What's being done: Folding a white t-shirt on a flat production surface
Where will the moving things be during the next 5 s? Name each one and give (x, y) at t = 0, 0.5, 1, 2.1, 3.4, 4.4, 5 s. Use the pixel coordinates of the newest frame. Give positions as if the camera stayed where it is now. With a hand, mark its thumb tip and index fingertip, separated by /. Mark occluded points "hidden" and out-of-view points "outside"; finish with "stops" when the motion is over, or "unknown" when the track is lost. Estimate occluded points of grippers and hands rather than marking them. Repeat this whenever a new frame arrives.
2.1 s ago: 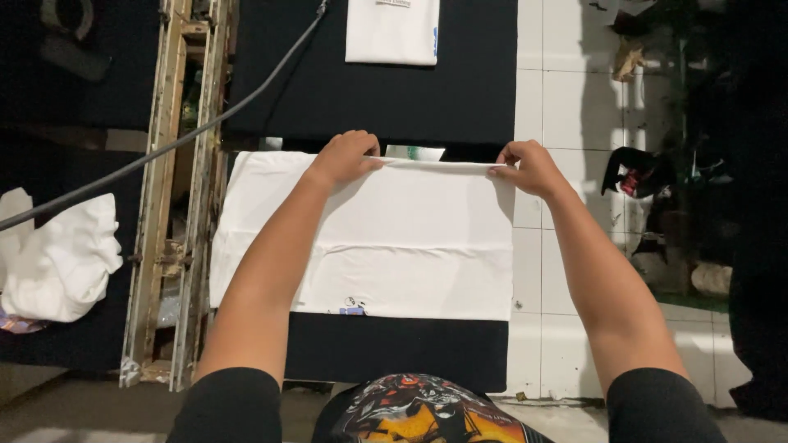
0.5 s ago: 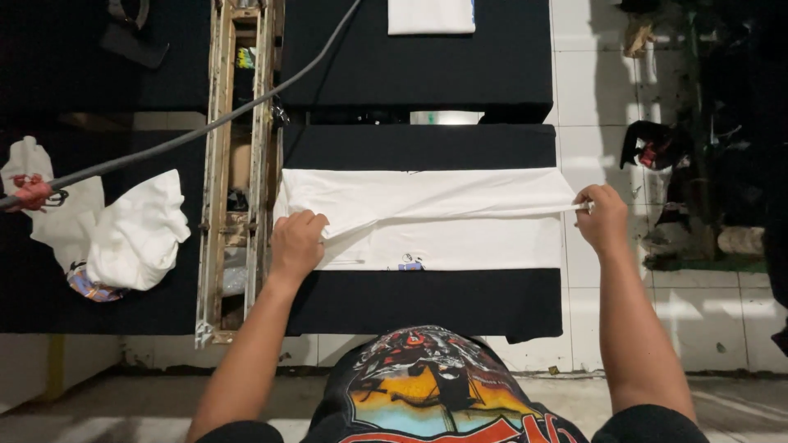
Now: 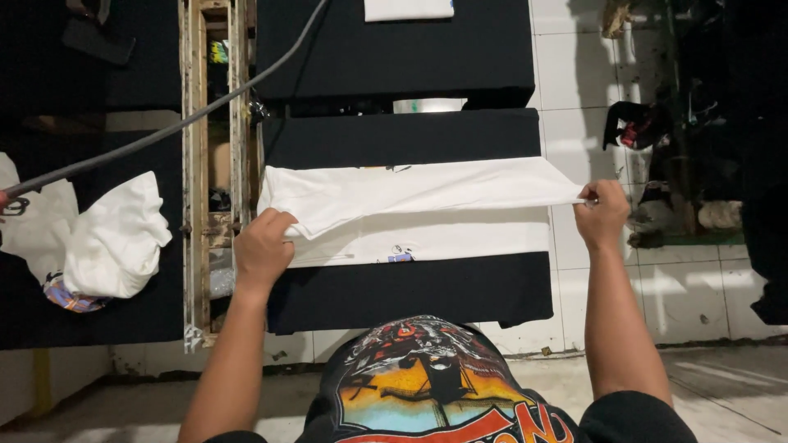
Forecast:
white printed t-shirt: (410, 212) (401, 213) (399, 220) (393, 220) (398, 214) stops
left hand: (275, 235)/(293, 226) (296, 263)/(309, 254) (266, 246)/(271, 234) (265, 169)/(262, 184) (337, 305)/(321, 282) (309, 280)/(305, 278) (290, 252)/(292, 243)
right hand: (584, 194)/(586, 196) (502, 213)/(505, 193) (333, 268)/(318, 257) (317, 268)/(315, 262) (355, 277)/(352, 274) (368, 269)/(361, 266) (360, 235)/(356, 215)

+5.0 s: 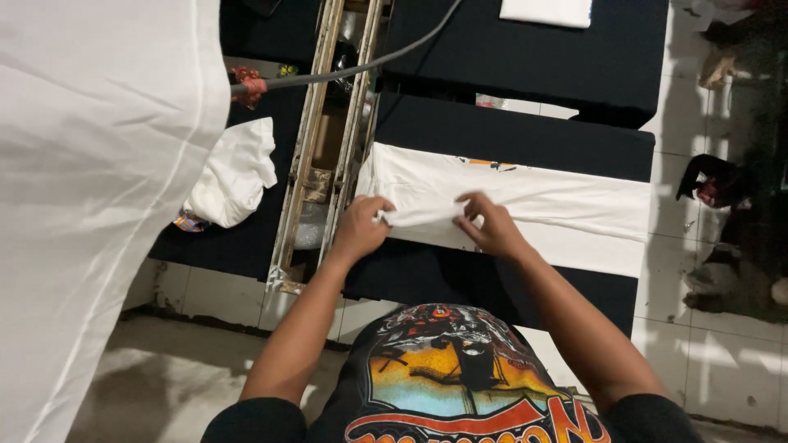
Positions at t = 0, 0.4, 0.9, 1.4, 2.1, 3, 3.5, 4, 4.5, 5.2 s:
white printed t-shirt: (505, 209) (510, 212) (507, 210) (502, 209) (522, 212) (531, 212) (533, 214) (532, 214) (530, 213) (541, 216)
left hand: (387, 221)/(392, 212) (394, 168)/(385, 159) (420, 182)/(419, 164) (465, 226)/(473, 206) (485, 215)/(490, 215) (571, 228)/(566, 226) (652, 231)/(652, 195) (647, 247)/(656, 209) (651, 251)/(661, 211) (651, 277)/(654, 211)
right hand: (458, 220)/(460, 199) (456, 181)/(448, 169) (431, 211)/(437, 179) (581, 235)/(582, 222) (615, 241)/(614, 232) (647, 251)/(653, 246) (646, 212)/(635, 202) (654, 211)/(655, 204) (655, 235)/(659, 206) (689, 263)/(697, 209)

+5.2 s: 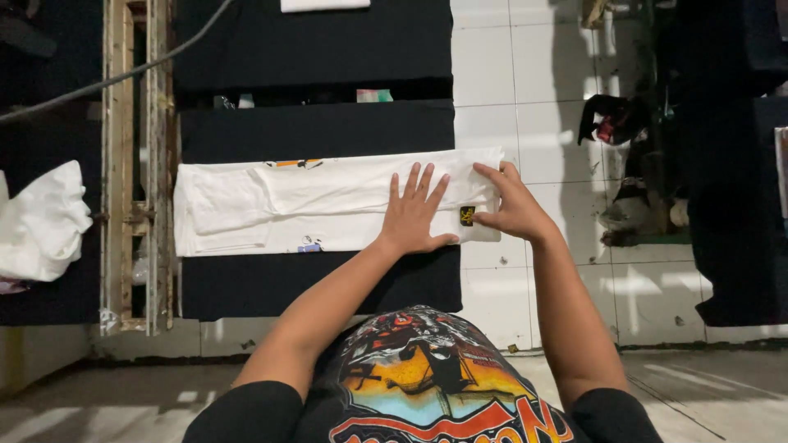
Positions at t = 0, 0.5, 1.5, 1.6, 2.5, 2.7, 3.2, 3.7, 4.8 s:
white printed t-shirt: (335, 204) (304, 206) (303, 210) (303, 210) (301, 208) (301, 208) (302, 206) (303, 209) (270, 217)
left hand: (458, 240)/(447, 176) (377, 184)/(386, 183) (378, 203)/(362, 173) (385, 204)/(376, 171) (372, 211)/(363, 175) (359, 208)/(352, 174) (384, 211)/(349, 171) (447, 255)/(427, 206) (361, 232)/(362, 240)
right hand: (477, 221)/(476, 167) (409, 221)/(398, 178) (409, 167)/(404, 155) (407, 170)/(406, 157) (386, 241)/(383, 175) (389, 250)/(376, 189) (410, 233)/(410, 169) (431, 174)/(418, 174) (369, 153)/(368, 153)

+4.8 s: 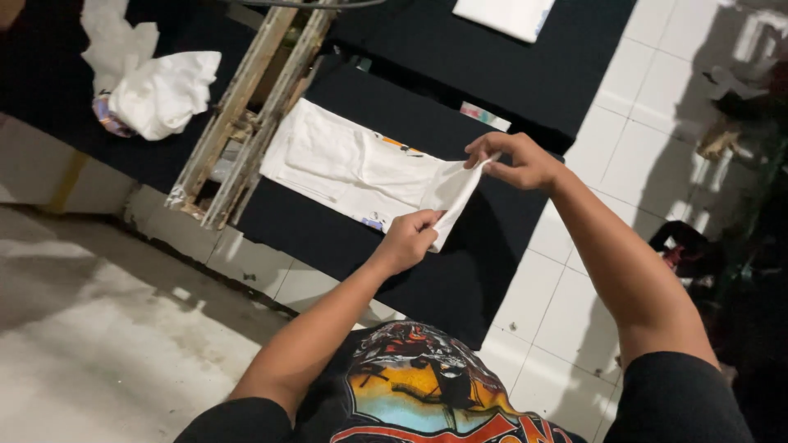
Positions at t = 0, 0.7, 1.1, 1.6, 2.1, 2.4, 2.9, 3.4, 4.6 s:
white printed t-shirt: (367, 178) (329, 155) (321, 162) (318, 155) (311, 152) (312, 153) (312, 151) (316, 153) (320, 153)
left hand: (435, 231)/(431, 238) (284, 171)/(303, 162) (261, 144)/(274, 159) (259, 155)/(261, 162) (252, 161)/(251, 163) (263, 155)/(263, 165) (283, 165)/(285, 170) (277, 172)/(277, 179) (324, 149)/(318, 111)
right hand: (482, 167)/(480, 166) (301, 97)/(308, 91) (291, 107)/(299, 98) (318, 115)/(312, 94) (309, 112)/(293, 104) (312, 118)/(297, 103) (310, 112)/(291, 94) (321, 118)/(309, 92) (317, 207)/(357, 137)

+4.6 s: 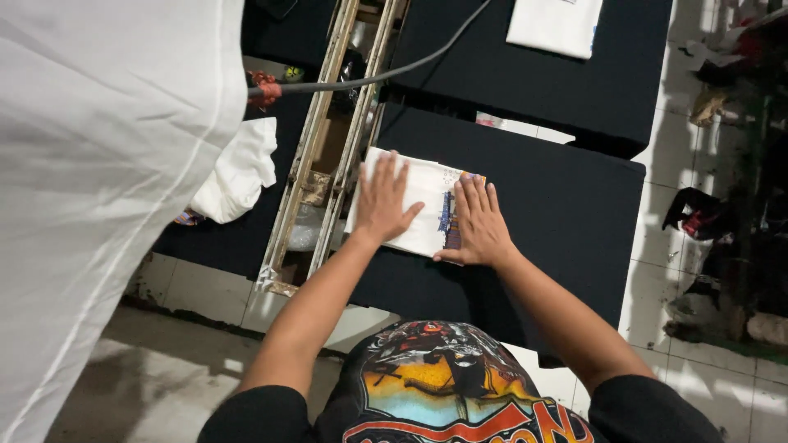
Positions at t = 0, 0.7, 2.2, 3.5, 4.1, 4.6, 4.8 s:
white printed t-shirt: (421, 207) (418, 205) (415, 205) (415, 202) (429, 203) (590, 240) (672, 267)
left hand: (426, 202)/(408, 163) (413, 222)/(393, 177) (414, 246)/(387, 201) (374, 217)/(384, 208) (413, 214)/(367, 140) (522, 238)/(533, 195) (604, 266)/(610, 224)
right hand: (430, 261)/(457, 184) (452, 275)/(469, 190) (467, 204)/(474, 165) (384, 230)/(397, 181) (461, 209)/(450, 188) (634, 244)/(612, 247) (741, 272)/(713, 274)

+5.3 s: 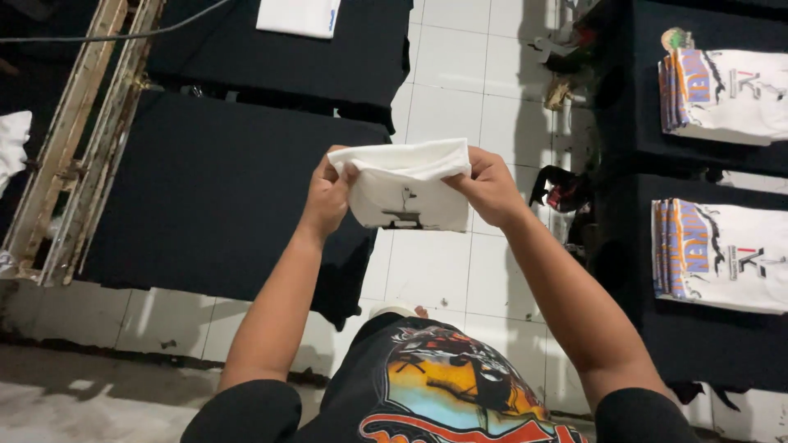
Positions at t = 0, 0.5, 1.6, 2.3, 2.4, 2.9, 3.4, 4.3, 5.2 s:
white printed t-shirt: (404, 185) (385, 118) outside outside stops
left hand: (356, 163)/(361, 162) (340, 80)/(341, 89) outside outside outside outside outside outside (324, 3)/outside
right hand: (442, 168)/(433, 163) (422, 117)/(435, 114) outside outside outside outside outside outside outside

